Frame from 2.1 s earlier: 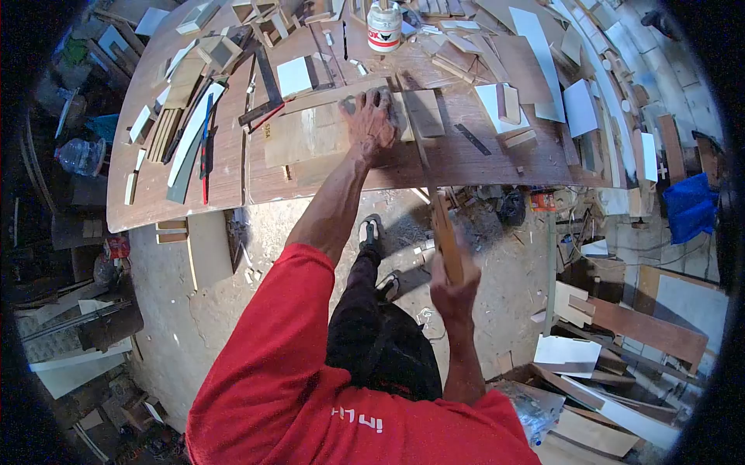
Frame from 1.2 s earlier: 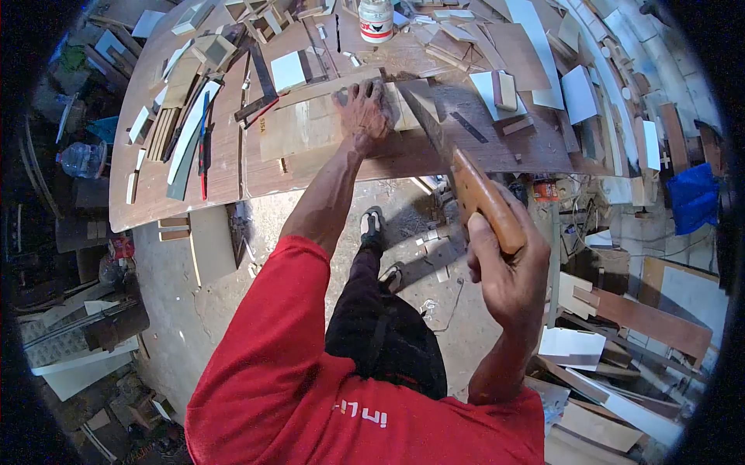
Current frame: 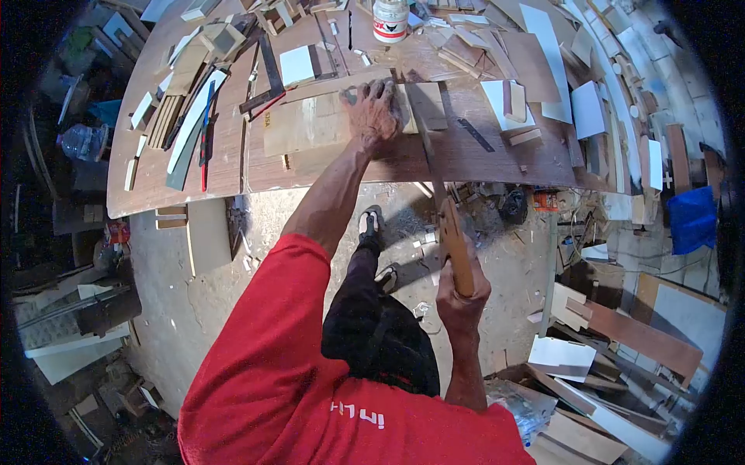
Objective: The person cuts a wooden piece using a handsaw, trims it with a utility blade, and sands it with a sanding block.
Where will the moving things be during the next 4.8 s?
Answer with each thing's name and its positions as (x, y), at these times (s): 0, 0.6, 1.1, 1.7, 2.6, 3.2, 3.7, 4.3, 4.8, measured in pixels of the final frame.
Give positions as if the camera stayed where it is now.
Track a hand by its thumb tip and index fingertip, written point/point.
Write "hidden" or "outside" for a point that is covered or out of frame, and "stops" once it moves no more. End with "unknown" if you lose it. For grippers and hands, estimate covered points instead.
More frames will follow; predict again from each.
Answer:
handsaw with wooden handle: (440, 192) (438, 199) (436, 175) (434, 173) (434, 187) (440, 210) (431, 171) (435, 205) (433, 172)
right hand: (451, 262)/(461, 235) (448, 265)/(462, 234) (446, 250)/(457, 220) (442, 244)/(452, 220) (444, 261)/(454, 236) (451, 284)/(462, 259) (446, 241)/(452, 216) (446, 282)/(457, 258) (441, 242)/(451, 213)

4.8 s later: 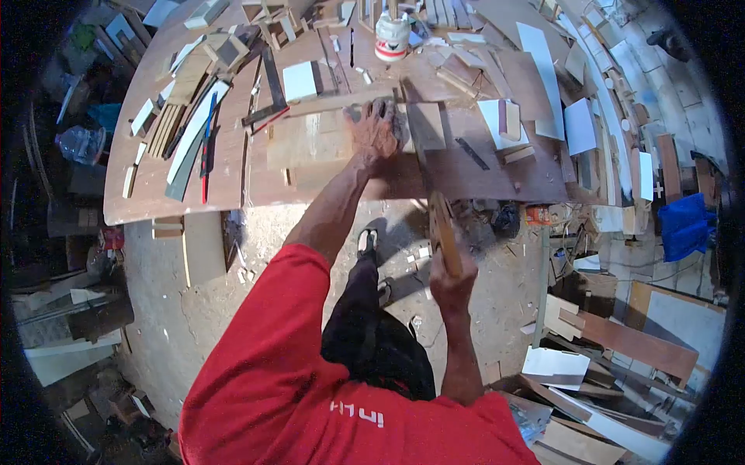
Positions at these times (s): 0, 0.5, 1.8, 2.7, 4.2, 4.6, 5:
handsaw with wooden handle: (432, 191) (440, 228) (435, 204) (467, 224) (429, 213) stops
left hand: (391, 133)/(389, 103) (394, 130)/(388, 99) (387, 134)/(390, 102) (390, 129)/(391, 103) (408, 141)/(389, 100) stops
right hand: (440, 258)/(449, 230) (447, 292)/(459, 268) (444, 265)/(451, 247) (462, 313)/(475, 294) (436, 288)/(447, 271) stops

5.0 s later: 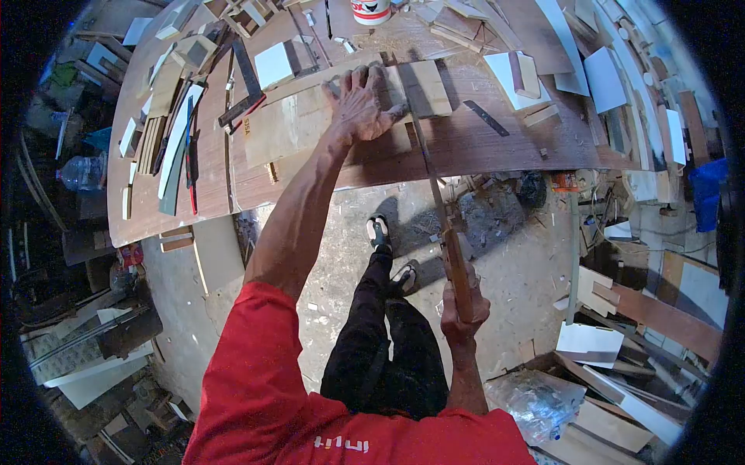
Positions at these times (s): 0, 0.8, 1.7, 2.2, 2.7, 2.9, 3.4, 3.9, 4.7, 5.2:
handsaw with wooden handle: (439, 200) (439, 201) (430, 180) (434, 202) (429, 179) (436, 200) (433, 184) (437, 214) (435, 200) (432, 196)
left hand: (401, 112)/(374, 66) (398, 112)/(374, 66) (398, 112)/(377, 67) (396, 112)/(376, 69) (398, 110)/(379, 68) (399, 111)/(373, 70) (402, 114)/(376, 68) (403, 112)/(374, 67) (393, 97)/(368, 69) (387, 107)/(370, 70)
right hand: (452, 286)/(462, 263) (448, 284)/(461, 261) (433, 259)/(451, 231) (439, 280)/(458, 257) (438, 260)/(454, 232) (444, 282)/(458, 260) (445, 268)/(455, 245) (444, 291)/(454, 270) (433, 285)/(447, 259) (437, 280)/(449, 258)

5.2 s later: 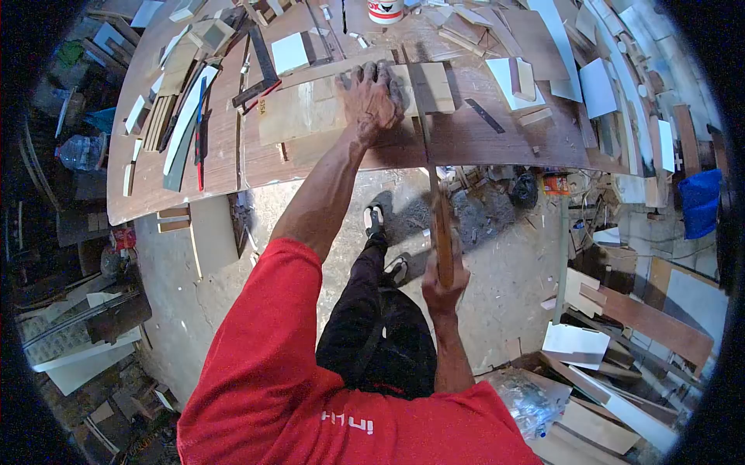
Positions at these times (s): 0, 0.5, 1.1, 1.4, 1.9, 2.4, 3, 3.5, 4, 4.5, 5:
handsaw with wooden handle: (433, 180) (434, 176) (438, 195) (434, 172) (437, 181) (432, 152) (488, 225) (502, 188) (479, 164) (472, 161) (472, 167)
plywood board with one white face: (352, 102) (352, 102) (352, 101) (352, 102) (351, 101) (353, 101) (359, 98) (362, 76) (346, 57) (344, 58) (341, 73)
left hand: (396, 99)/(383, 65) (395, 93)/(383, 66) (398, 96)/(384, 63) (394, 94)/(383, 63) (393, 99)/(383, 65) (389, 97)/(385, 65) (398, 112)/(393, 63) (383, 82)/(377, 74) (386, 57)/(373, 47) (383, 57)/(371, 50) (382, 72)/(372, 69)
right hand: (435, 257)/(447, 237) (439, 251)/(453, 226) (437, 269)/(452, 246) (438, 253)/(451, 224) (444, 262)/(453, 245) (437, 231)/(446, 210) (482, 330)/(498, 309) (500, 302)/(515, 279) (493, 267)/(512, 234) (489, 261)/(506, 230) (485, 269)/(500, 241)

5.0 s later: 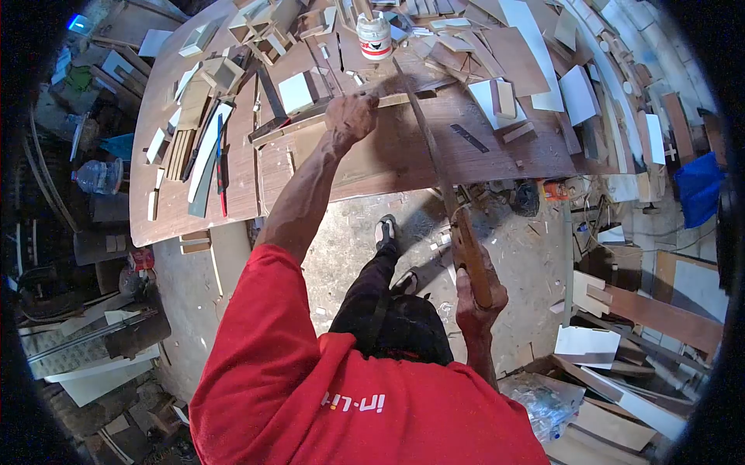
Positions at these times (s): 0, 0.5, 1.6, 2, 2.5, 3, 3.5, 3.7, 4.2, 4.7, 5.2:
handsaw with wooden handle: (447, 191) (444, 200) (435, 167) (433, 155) (430, 157) (418, 154) (416, 154) (416, 154) (438, 188) (435, 197) (447, 206)
plywood board with one white face: (340, 114) (343, 117) (340, 100) (340, 97) (342, 109) (343, 114) (345, 119) (346, 120) (350, 127) (350, 127) (359, 147)
left hand: (374, 111)/(366, 108) (372, 112)/(374, 105) (376, 98)/(368, 86) (376, 95)/(366, 83) (367, 98)/(367, 91) (381, 108)/(366, 79) (384, 112)/(367, 85) (390, 110)/(371, 85) (393, 118)/(375, 91) (383, 137)/(373, 93) (399, 168)/(389, 119)
right hand: (463, 273)/(475, 249) (462, 286)/(474, 259) (453, 247)/(464, 217) (454, 236)/(463, 208) (452, 235)/(461, 205) (437, 219)/(446, 193) (432, 217)/(441, 195) (432, 217)/(441, 195) (453, 259)/(466, 236) (451, 264)/(460, 243) (460, 279)/(473, 257)

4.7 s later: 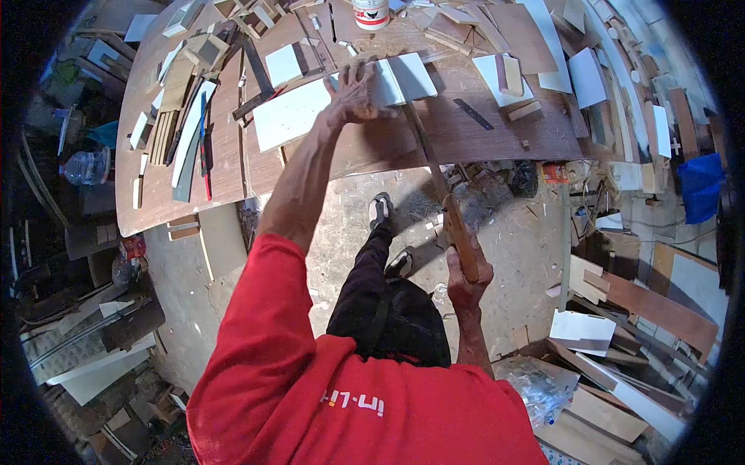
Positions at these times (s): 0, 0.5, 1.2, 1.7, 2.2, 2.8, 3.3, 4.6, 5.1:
handsaw with wooden handle: (438, 177) (451, 187) (441, 193) (443, 208) (438, 200) (443, 206) (444, 205) (447, 212) (447, 218)
plywood board with one white face: (342, 100) (353, 121) stops
left hand: (378, 111)/(369, 63) (397, 144)/(386, 91) (400, 112)/(377, 79) (399, 115)/(378, 79) (392, 116)/(378, 80) stops
right hand: (454, 251)/(464, 228) (464, 267)/(478, 243) (454, 270)/(465, 247) (454, 282)/(464, 261) (451, 272)/(462, 249) (456, 282)/(466, 259) (458, 282)/(467, 259) (463, 291)/(470, 266) (462, 300)/(472, 279)

